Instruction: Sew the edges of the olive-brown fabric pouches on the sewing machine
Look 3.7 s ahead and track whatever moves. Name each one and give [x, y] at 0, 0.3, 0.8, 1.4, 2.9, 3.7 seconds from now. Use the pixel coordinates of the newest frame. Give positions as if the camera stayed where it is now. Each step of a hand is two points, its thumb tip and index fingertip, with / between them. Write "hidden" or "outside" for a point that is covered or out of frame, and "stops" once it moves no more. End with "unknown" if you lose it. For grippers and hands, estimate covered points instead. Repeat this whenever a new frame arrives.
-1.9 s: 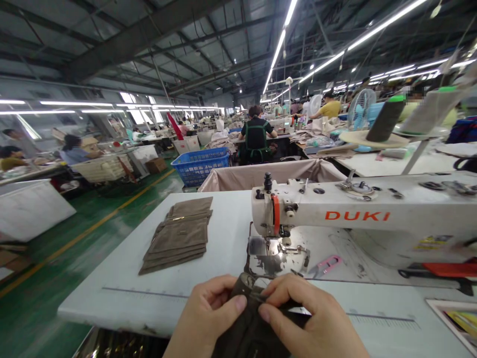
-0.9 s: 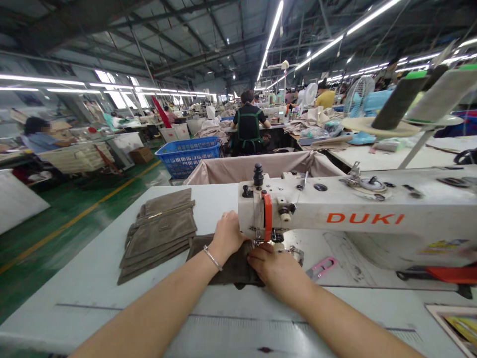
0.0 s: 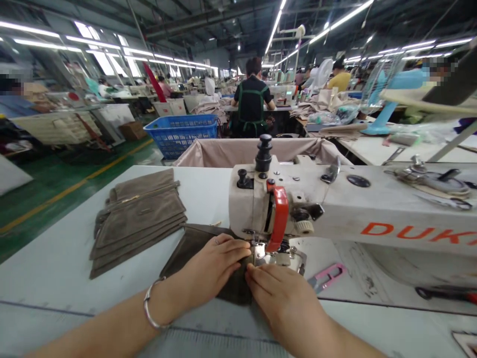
olive-brown fabric pouch: [207, 261] [208, 260] [210, 257] [209, 258] [212, 231] [214, 219]
left hand: [237, 264]/[253, 256] [239, 261]/[254, 254] [248, 303]/[257, 283] [240, 288]/[261, 276] unknown
right hand: [255, 288]/[244, 279] [262, 284]/[246, 279] [307, 298]/[271, 296] [257, 313]/[252, 317] [269, 285]/[248, 273] [267, 282]/[249, 271]

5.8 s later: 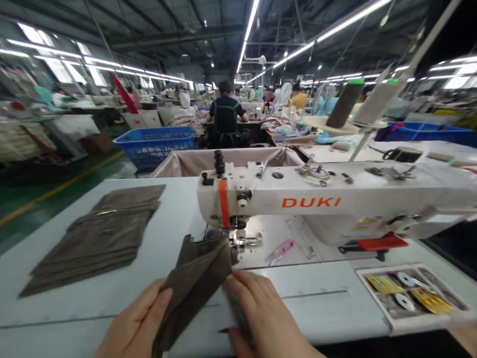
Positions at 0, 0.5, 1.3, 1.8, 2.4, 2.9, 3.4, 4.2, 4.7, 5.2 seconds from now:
olive-brown fabric pouch: [192, 288] [190, 284] [205, 293] [201, 278] [199, 281] [199, 272] [204, 252] [201, 222] [200, 213] [199, 217]
right hand: [240, 329]/[226, 279] [221, 277]/[221, 268] [231, 306]/[226, 310] unknown

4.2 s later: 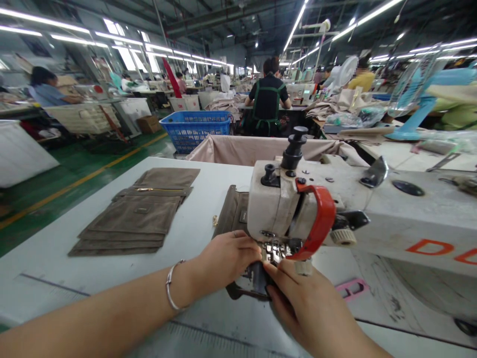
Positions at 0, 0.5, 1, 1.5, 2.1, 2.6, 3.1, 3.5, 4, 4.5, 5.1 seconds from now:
olive-brown fabric pouch: [236, 221] [235, 209] [233, 214] [212, 259] [218, 278] [217, 267] [220, 242] [227, 226] [224, 237] [226, 230] [228, 221]
left hand: [259, 258]/[265, 261] [259, 244]/[262, 250] [257, 246]/[261, 250] [255, 323]/[255, 277] [254, 329]/[267, 308] [257, 315]/[271, 293] [258, 280]/[268, 267] [248, 263]/[256, 259] [264, 275]/[265, 275] [263, 268]/[265, 268] [253, 258]/[259, 257]
right hand: [277, 286]/[264, 266] [276, 281]/[263, 266] [276, 282]/[264, 267] [278, 290]/[263, 280] [284, 307]/[270, 311] [284, 299]/[262, 286] [286, 288]/[263, 262] [290, 279]/[282, 283] [291, 272]/[283, 275] [293, 272]/[283, 270] [286, 264]/[291, 265]

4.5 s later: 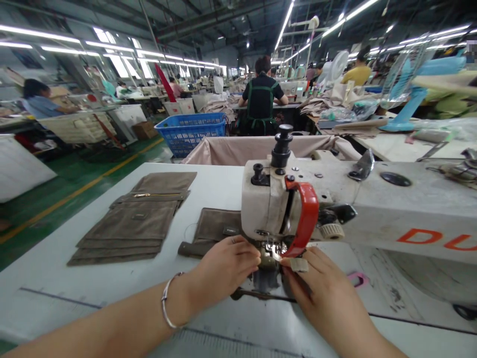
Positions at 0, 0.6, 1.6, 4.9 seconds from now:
olive-brown fabric pouch: [130, 220] [130, 220] [130, 220] [109, 227]
left hand: [262, 267]/[264, 267] [252, 258]/[258, 257] [261, 251]/[262, 258] [178, 279]/[170, 283]
right hand: [292, 269]/[282, 268] [285, 262]/[290, 262] [282, 267]/[267, 259] [244, 351]/[228, 333]

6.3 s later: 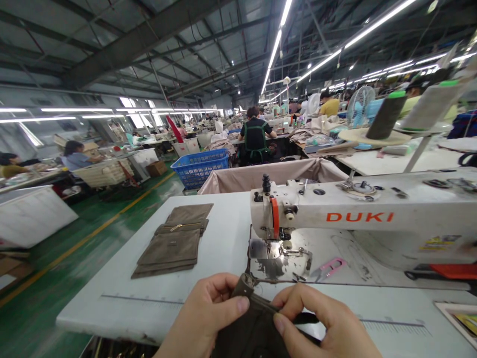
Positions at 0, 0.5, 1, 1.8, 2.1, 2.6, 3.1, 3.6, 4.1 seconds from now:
olive-brown fabric pouch: [252, 326] [240, 324] [236, 262] [235, 258] stops
left hand: [253, 303]/[251, 295] [249, 298]/[252, 298] [264, 240]/[265, 238] [264, 263]/[274, 257] [263, 261]/[274, 256] [260, 285]/[275, 270] [259, 285]/[274, 269] [260, 275]/[271, 268] [266, 278]/[273, 277]

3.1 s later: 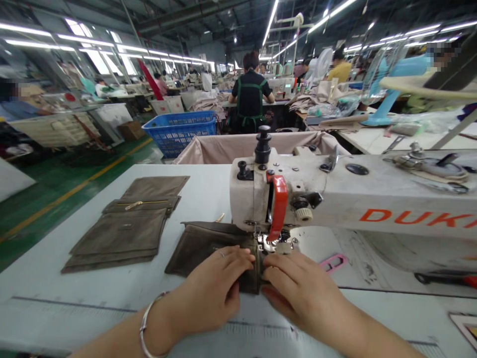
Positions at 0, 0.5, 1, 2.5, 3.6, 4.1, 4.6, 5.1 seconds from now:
olive-brown fabric pouch: [212, 253] [211, 253] [212, 251] [210, 249] [213, 253] [212, 250] [215, 238] [215, 239]
pink thread snips: [332, 264] [332, 264] [318, 271] hidden hidden hidden hidden hidden
left hand: [237, 286]/[257, 266] [239, 275]/[255, 266] [246, 278]/[255, 276] [250, 269]/[256, 274] [244, 277]/[263, 266] [253, 282]/[263, 269] [251, 272]/[260, 265] [255, 269]/[261, 271]
right hand: [268, 283]/[265, 281] [263, 291]/[259, 288] [335, 283]/[317, 266] [269, 272]/[255, 272] [267, 308]/[256, 304] [266, 313]/[255, 302] [269, 287]/[258, 286] [275, 289]/[265, 293]

